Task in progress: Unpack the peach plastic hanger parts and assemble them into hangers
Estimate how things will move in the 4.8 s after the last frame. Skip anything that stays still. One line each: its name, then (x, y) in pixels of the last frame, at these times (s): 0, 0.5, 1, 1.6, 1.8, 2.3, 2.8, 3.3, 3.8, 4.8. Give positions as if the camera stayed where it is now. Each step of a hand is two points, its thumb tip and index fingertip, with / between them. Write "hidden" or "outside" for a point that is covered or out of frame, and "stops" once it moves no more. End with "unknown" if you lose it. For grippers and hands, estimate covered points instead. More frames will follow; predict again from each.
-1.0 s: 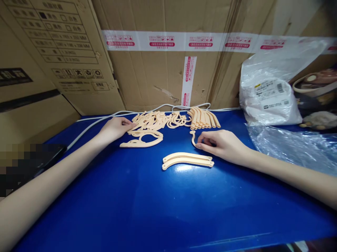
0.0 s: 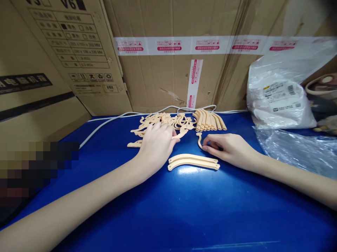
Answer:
peach hanger clip end piece: (182, 133) (180, 138) (182, 138) (185, 139) (187, 142) (185, 141) stops
folded peach plastic hanger: (137, 141) (137, 141) (137, 141) (137, 141) (137, 141) (137, 141) (143, 141) (150, 140) (146, 140) (142, 139)
left hand: (179, 138)/(174, 139) (176, 143)/(171, 146) (184, 148)/(177, 146) (188, 153)/(186, 146) (188, 154)/(185, 153) (188, 152)/(181, 147) (181, 138)/(179, 132) (147, 147)/(150, 134) (141, 144)/(145, 134) (173, 159)/(178, 146)
right hand: (203, 148)/(205, 149) (202, 147)/(203, 148) (203, 146)/(203, 148) (203, 147)/(198, 141) (201, 153)/(192, 136) (201, 154)/(191, 144) (202, 154)/(191, 143) (201, 154)/(191, 145) (200, 155)/(191, 145) (209, 138)/(198, 137)

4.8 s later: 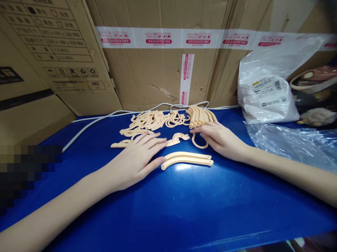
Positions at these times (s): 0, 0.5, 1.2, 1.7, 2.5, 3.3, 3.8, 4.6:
peach plastic hanger hook: (196, 143) (203, 145) (200, 127) stops
peach curved hanger arm: (187, 154) (187, 154) (187, 154) (187, 154) (190, 152) (190, 152) (191, 154) (194, 156)
left hand: (166, 159)/(171, 144) (176, 164)/(174, 162) (175, 162)/(172, 164) (176, 163)/(174, 164) (175, 160)/(178, 156) (175, 160)/(179, 154) (178, 162)/(180, 157) (176, 161)/(178, 160)
right hand: (202, 135)/(191, 134) (205, 139)/(201, 139) (199, 133)/(200, 137) (199, 133)/(201, 137) (199, 134)/(200, 139) stops

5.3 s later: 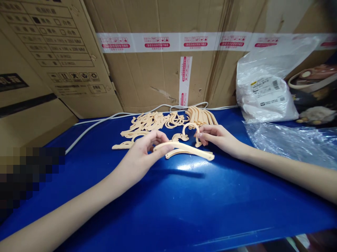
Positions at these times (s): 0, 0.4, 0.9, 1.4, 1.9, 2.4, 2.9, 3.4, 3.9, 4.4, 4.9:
peach curved hanger arm: (183, 147) (152, 152) (169, 150) (173, 146) (176, 148) (177, 150) (178, 150) (179, 150) (179, 150) (181, 151) (181, 151)
left hand: (174, 143)/(169, 147) (164, 130)/(163, 145) (175, 152)/(175, 149) (177, 150)/(178, 147) (174, 153)/(178, 151) (175, 154)/(180, 152) (176, 154)/(180, 149) (175, 155)/(181, 149) stops
right hand: (196, 136)/(199, 140) (196, 136)/(199, 141) (195, 135)/(197, 139) (194, 135)/(191, 125) (193, 136)/(187, 125) stops

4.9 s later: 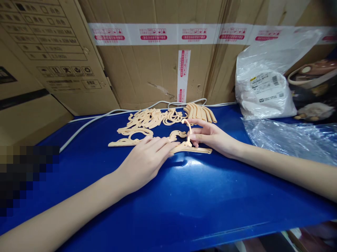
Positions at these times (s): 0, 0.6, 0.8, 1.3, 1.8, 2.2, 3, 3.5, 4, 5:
peach plastic hanger hook: (190, 127) (190, 127) (190, 127) (191, 126) (190, 128) (193, 124) (190, 126) (192, 126) (193, 126) (178, 115)
peach curved hanger arm: (177, 148) (178, 148) (178, 148) (178, 147) (181, 148) (173, 144) (176, 147) (177, 146) (178, 147) (160, 142)
peach curved hanger arm: (191, 150) (191, 150) (191, 150) (191, 150) (191, 150) (191, 150) (191, 150) (191, 150) (191, 150) (183, 150)
left hand: (171, 154)/(179, 144) (169, 152)/(179, 145) (169, 152)/(178, 145) (168, 151)/(178, 144) (174, 152)/(182, 140) (168, 148)/(175, 143) (173, 154)/(180, 145) (173, 155)/(179, 144) (174, 154)/(179, 144) (167, 144)/(167, 140)
right hand: (189, 138)/(183, 122) (188, 138)/(183, 122) (189, 138)/(184, 122) (190, 137)/(186, 122) (187, 143)/(184, 126) (191, 134)/(188, 117) (190, 136)/(186, 119) (189, 136)/(187, 120) (190, 137)/(188, 121) (183, 153)/(182, 147)

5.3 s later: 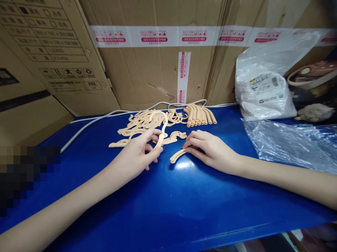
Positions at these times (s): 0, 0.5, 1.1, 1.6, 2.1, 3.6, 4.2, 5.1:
peach plastic hanger hook: (164, 118) (163, 121) (169, 123) (172, 127) (173, 131) (173, 131) (176, 131) (179, 134)
peach curved hanger arm: (158, 145) (147, 164) (148, 165) (151, 166) (151, 170) (153, 170) (158, 165) (153, 160)
peach curved hanger arm: (182, 152) (184, 151) (183, 151) (184, 149) (184, 152) (184, 159) stops
left hand: (167, 147)/(165, 137) (170, 141)/(164, 146) (172, 144)/(170, 146) (173, 144)/(174, 145) (175, 149)/(173, 149) (178, 154)/(172, 156) (175, 152)/(173, 159) (175, 154)/(175, 162)
right hand: (187, 149)/(184, 152) (190, 147)/(190, 154) (185, 155)/(188, 155) (186, 154)/(187, 152) (184, 157)/(189, 153) (183, 163)/(196, 162) stops

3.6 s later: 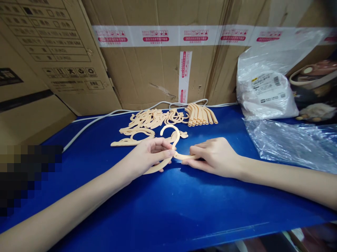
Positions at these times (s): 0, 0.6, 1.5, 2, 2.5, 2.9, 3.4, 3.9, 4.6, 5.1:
peach plastic hanger hook: (175, 130) (178, 130) (181, 133) (182, 135) (179, 135) (181, 135) (182, 136) (190, 128) (192, 129) (192, 130)
peach curved hanger arm: (155, 168) (161, 163) (155, 158) (162, 160) (159, 158) (161, 160) (165, 162) (176, 162) (191, 152) (191, 152)
peach curved hanger arm: (186, 157) (187, 156) (187, 157) (191, 152) (188, 136) (187, 134) (186, 134) (193, 124) stops
left hand: (180, 153)/(174, 154) (178, 150)/(175, 157) (177, 152)/(177, 160) (176, 158)/(172, 161) (175, 155)/(169, 158) (175, 159)/(170, 161) (177, 162)/(171, 164) (177, 166)/(177, 164) (173, 155)/(174, 153) (178, 159)/(176, 142)
right hand: (185, 161)/(198, 161) (184, 160)/(198, 160) (185, 161)/(198, 160) (184, 159)/(193, 152) (190, 161)/(187, 156) (188, 157)/(180, 146) (187, 156)/(181, 148) (193, 135)/(197, 143) (203, 135)/(196, 134) (203, 135)/(195, 135)

